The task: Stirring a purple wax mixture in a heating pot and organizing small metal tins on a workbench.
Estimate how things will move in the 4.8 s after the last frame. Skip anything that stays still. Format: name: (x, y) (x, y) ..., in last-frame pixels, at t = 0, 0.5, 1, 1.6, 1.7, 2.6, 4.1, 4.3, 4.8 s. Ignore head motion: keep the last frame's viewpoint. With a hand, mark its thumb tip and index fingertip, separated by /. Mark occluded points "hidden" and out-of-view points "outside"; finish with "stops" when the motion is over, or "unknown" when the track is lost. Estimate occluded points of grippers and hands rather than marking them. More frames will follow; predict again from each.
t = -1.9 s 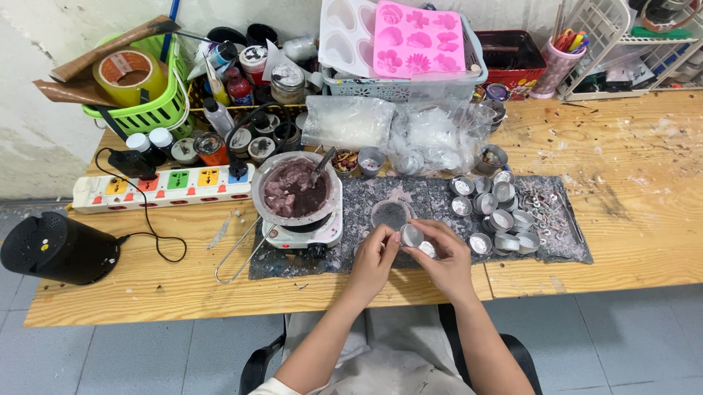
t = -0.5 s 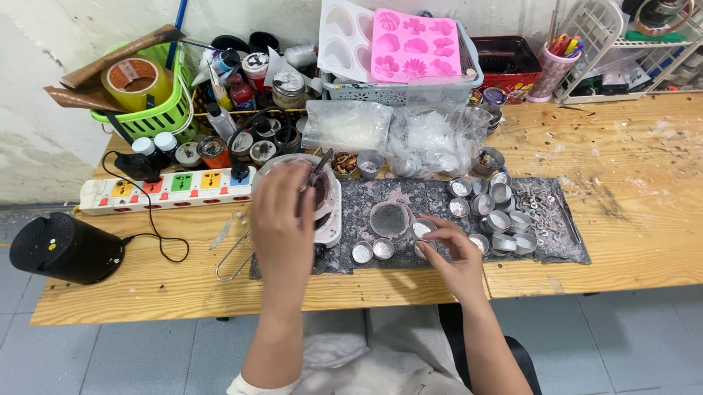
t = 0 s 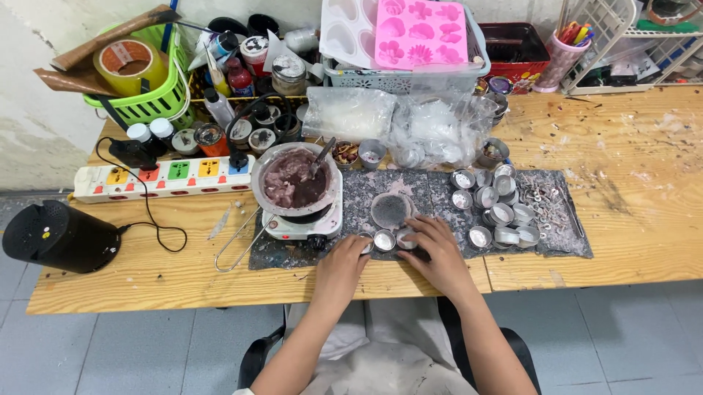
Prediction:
small metal tin: (461, 200) (461, 200) (461, 200) (465, 200) (465, 199) (464, 197) (430, 206) (421, 202) hidden
left hand: (369, 259)/(368, 243) (389, 258)/(383, 234) (406, 256)/(405, 228) (430, 252)/(427, 226) (447, 249)/(440, 219) (464, 241)/(451, 209) (419, 212)/(421, 197) (409, 206)/(413, 194) (400, 222)/(403, 203)
right hand: (401, 255)/(406, 239) (403, 257)/(410, 223) (447, 226)/(451, 209) (464, 208)/(463, 202) (466, 206)/(464, 202) (467, 204)/(469, 199) (442, 218)/(440, 207) (429, 219)/(429, 209) (451, 188)/(445, 176)

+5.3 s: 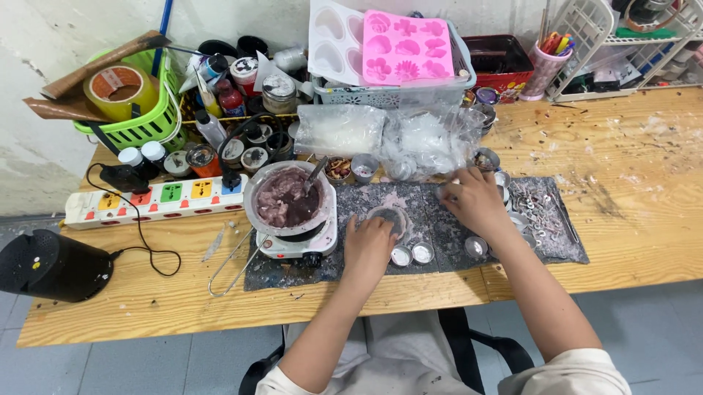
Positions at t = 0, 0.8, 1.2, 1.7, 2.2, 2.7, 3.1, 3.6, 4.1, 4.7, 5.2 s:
small metal tin: (448, 193) (450, 190) (431, 200) (400, 226) stops
small metal tin: hidden hidden hidden (453, 188) (451, 185) (456, 183) (427, 197) (417, 230) stops
left hand: (394, 238)/(389, 231) (401, 239)/(397, 224) (392, 238)/(390, 230) (377, 235)/(379, 229) (403, 238)/(397, 226) (465, 245)/(454, 212) (454, 244)/(443, 210) (397, 237)/(383, 218) (409, 236)/(386, 210) (447, 267)/(442, 221) (458, 263)/(450, 221)
right hand: (445, 202)/(450, 196) (453, 197)/(456, 189) (434, 205)/(436, 200) (412, 237)/(407, 231) (450, 189)/(454, 180) (458, 183)/(456, 181) (434, 199)/(435, 195) (424, 235)/(413, 220) (433, 240)/(429, 209) (469, 253)/(475, 249) (474, 247)/(480, 245)

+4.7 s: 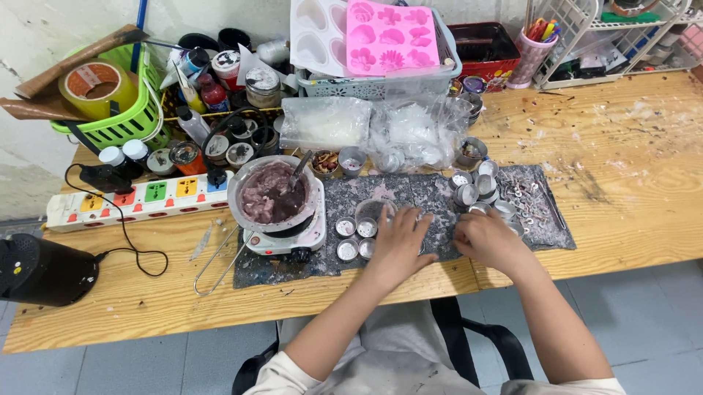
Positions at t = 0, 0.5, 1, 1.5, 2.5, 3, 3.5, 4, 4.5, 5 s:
small metal tin: hidden hidden hidden hidden (470, 218) (426, 215) (411, 210) (399, 205) stops
small metal tin: (460, 180) (460, 180) (460, 180) (460, 180) (460, 180) (460, 180) (460, 179) (461, 179) (417, 186) (360, 205)
small metal tin: hidden hidden hidden hidden hidden hidden hidden hidden (466, 173) (381, 203)
left hand: (436, 260)/(429, 214) (446, 256)/(438, 214) (445, 254)/(450, 222) (446, 255)/(450, 225) (448, 250)/(444, 222) (393, 245)/(385, 201) (411, 235)/(403, 203) (457, 203)/(461, 196) (429, 198)/(421, 193) (365, 212)/(355, 212)
right hand: (457, 246)/(463, 241) (462, 239)/(468, 237) (459, 239)/(466, 238) (462, 238)/(470, 236) (484, 221)/(479, 221) (423, 232)/(426, 224) (446, 187)/(448, 177) (484, 196)/(485, 184) (475, 176)/(474, 169) (380, 202)/(381, 195)

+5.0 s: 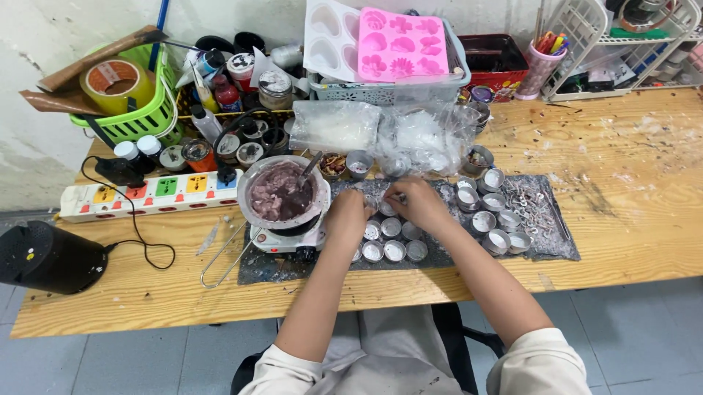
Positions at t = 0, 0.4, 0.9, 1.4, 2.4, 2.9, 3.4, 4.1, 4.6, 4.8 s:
small metal tin: (389, 205) (378, 196) (386, 209) stops
small metal tin: hidden hidden (398, 189) (392, 193) (401, 187) (393, 184) (349, 206) stops
left hand: (373, 213)/(362, 213) (370, 199)/(369, 194) (360, 198)/(357, 194) (360, 210)/(362, 204) (370, 211)/(370, 194) (421, 265)/(414, 226) (414, 274)/(408, 236) (422, 226)/(403, 192) (459, 207)/(468, 202) (462, 203)/(465, 200)
right hand: (388, 204)/(389, 197) (384, 207)/(374, 183) (399, 200)/(396, 175) (392, 210)/(387, 184) (401, 198)/(403, 179) (396, 195)/(394, 170) (358, 210)/(344, 194) (468, 195)/(466, 182) (473, 185)/(477, 180) (474, 185)/(479, 179)

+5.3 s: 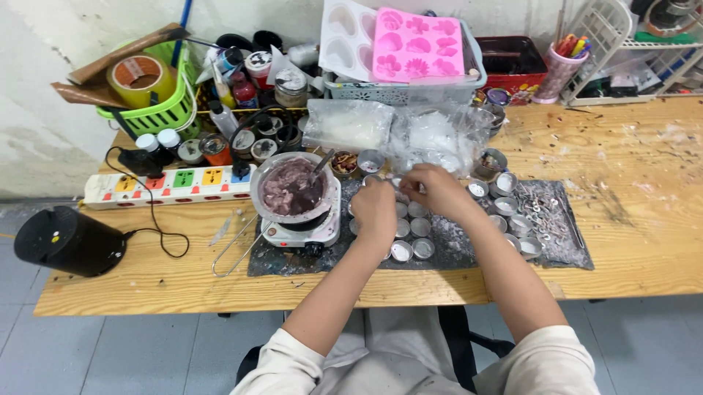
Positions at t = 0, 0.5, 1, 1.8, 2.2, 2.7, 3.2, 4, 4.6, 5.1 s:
small metal tin: (372, 182) (364, 186) (356, 190) stops
small metal tin: (399, 183) (387, 188) (376, 192) (376, 192) (376, 192) (376, 192) (376, 192) (376, 192) hidden hidden
small metal tin: hidden hidden hidden hidden hidden hidden (462, 178) (405, 189) (394, 195) hidden
small metal tin: hidden hidden hidden hidden hidden hidden hidden hidden (495, 177) (406, 191)
left hand: (380, 195)/(381, 197) (367, 201)/(370, 204) (402, 223)/(396, 207) (407, 214)/(364, 187) (409, 212)/(367, 183) (412, 216)/(374, 185) (409, 213)/(375, 185) (404, 211)/(376, 196) (411, 217)/(399, 197) (411, 212)/(393, 189)
right hand: (406, 193)/(403, 186) (388, 198)/(380, 191) (431, 178)/(426, 169) (444, 187)/(437, 179) (442, 189)/(436, 180) (433, 193)/(428, 185) (457, 183)/(455, 178) (416, 201)/(413, 194) (478, 175)/(477, 168) (404, 187)/(398, 180)

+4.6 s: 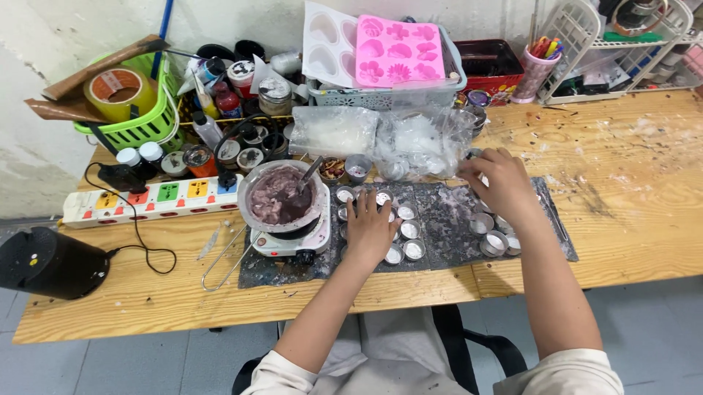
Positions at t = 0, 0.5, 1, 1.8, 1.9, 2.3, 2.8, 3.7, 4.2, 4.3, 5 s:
small metal tin: (480, 179) (394, 195) hidden hidden hidden hidden (384, 196) stops
right hand: (464, 178)/(462, 170) (391, 191)/(386, 184) (381, 186)/(376, 181) (378, 186)/(386, 175) (377, 183)/(384, 168) (376, 187)/(381, 177) (383, 182)/(388, 176) (378, 184)/(379, 176) (386, 181)/(387, 175) (389, 177)/(389, 174) (385, 169)/(392, 166)

